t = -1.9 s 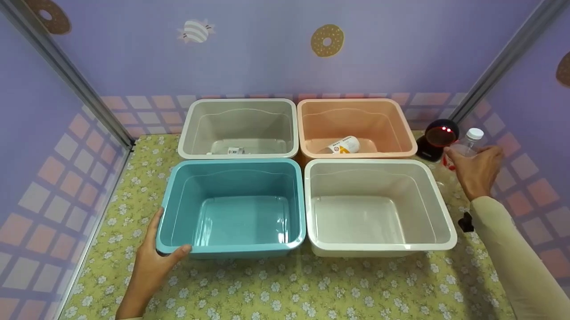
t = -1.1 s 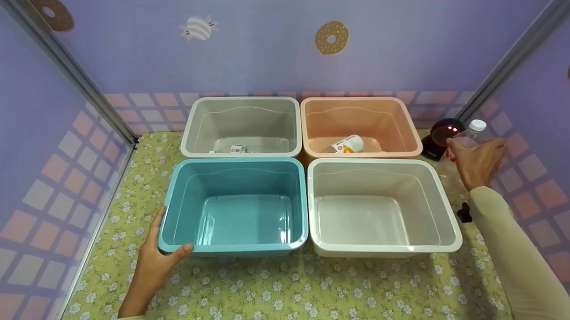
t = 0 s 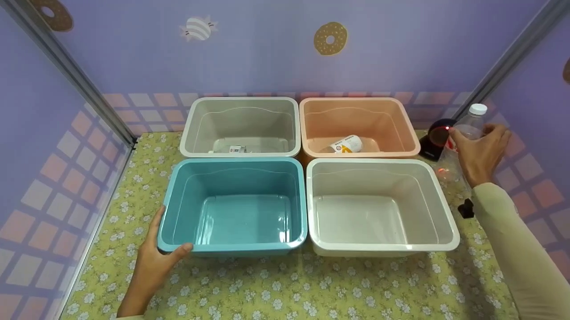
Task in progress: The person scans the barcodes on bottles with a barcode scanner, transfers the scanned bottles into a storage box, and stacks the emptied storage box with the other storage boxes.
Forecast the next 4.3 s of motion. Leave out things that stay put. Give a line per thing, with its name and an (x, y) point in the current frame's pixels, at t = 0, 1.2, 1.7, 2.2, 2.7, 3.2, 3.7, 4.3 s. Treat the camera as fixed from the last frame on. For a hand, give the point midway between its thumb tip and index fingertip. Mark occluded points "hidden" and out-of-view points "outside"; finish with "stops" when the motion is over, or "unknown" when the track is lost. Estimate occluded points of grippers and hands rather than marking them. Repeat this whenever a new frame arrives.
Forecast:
clear plastic water bottle with white cap: (460, 142) (433, 125) (421, 124) (410, 122) (396, 121) (379, 123) (361, 126) (346, 131)
right hand: (463, 124) (426, 106) (413, 109) (399, 112) (383, 113) (365, 119) (348, 122) (329, 126)

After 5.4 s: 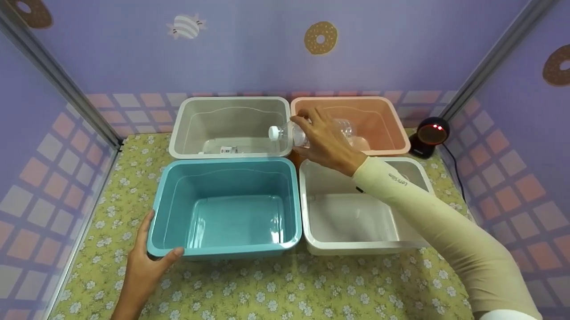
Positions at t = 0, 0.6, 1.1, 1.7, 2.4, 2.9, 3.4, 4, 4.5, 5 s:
clear plastic water bottle with white cap: (313, 132) (298, 134) (289, 132) (276, 134) (260, 137) (252, 137) (241, 145) (233, 143) stops
right hand: (289, 129) (273, 135) (264, 136) (250, 139) (233, 141) (228, 139) (227, 140) (250, 137) (276, 133) (303, 129)

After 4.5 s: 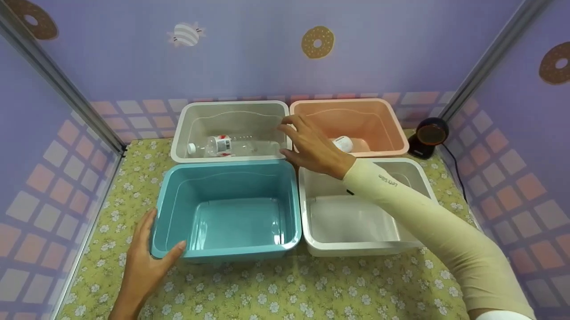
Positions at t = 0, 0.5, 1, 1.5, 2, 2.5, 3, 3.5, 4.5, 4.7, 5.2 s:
right hand: (275, 136) (302, 131) (327, 129) (344, 129) (355, 135) (367, 145) (378, 153) (385, 153) (402, 173) (406, 179) (414, 189)

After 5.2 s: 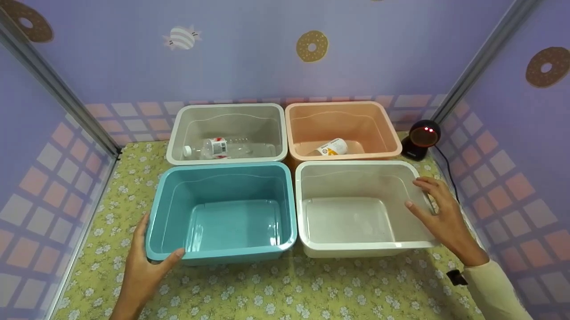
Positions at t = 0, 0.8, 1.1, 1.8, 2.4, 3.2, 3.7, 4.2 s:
white plastic storage box: (365, 207) (365, 207) (365, 207) (367, 208) (371, 208) (374, 208) (377, 207) (381, 208)
left hand: (162, 224) (162, 224) (162, 224) (164, 227) (193, 220) (234, 214) (250, 212) (275, 211)
right hand: (407, 190) (419, 201) (423, 206) (428, 206) (433, 204) (438, 205) (439, 205) (443, 206)

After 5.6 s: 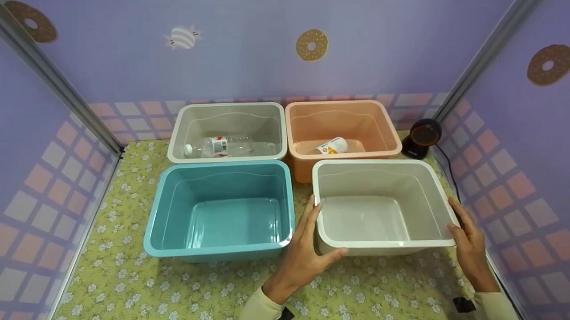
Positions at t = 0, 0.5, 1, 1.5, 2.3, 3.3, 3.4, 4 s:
white plastic storage box: (383, 206) (383, 205) (383, 206) (384, 205) (398, 201) (402, 183) (400, 183) (394, 177)
left hand: (331, 219) (331, 220) (329, 217) (328, 218) (338, 215) (328, 195) (327, 193) (315, 187)
right hand: (447, 206) (447, 210) (441, 215) (437, 221) (461, 221) (480, 211) (480, 210) (477, 202)

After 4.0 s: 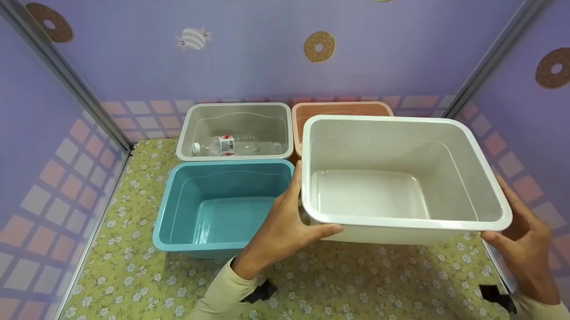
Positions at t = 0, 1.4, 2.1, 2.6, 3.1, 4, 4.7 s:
white plastic storage box: (399, 177) (338, 168) (309, 170) (294, 170) (278, 170) (254, 170) (242, 168)
left hand: (321, 185) (255, 183) (225, 188) (212, 189) (198, 189) (172, 191) (159, 190)
right hand: (482, 203) (423, 191) (391, 188) (377, 185) (362, 182) (337, 178) (325, 179)

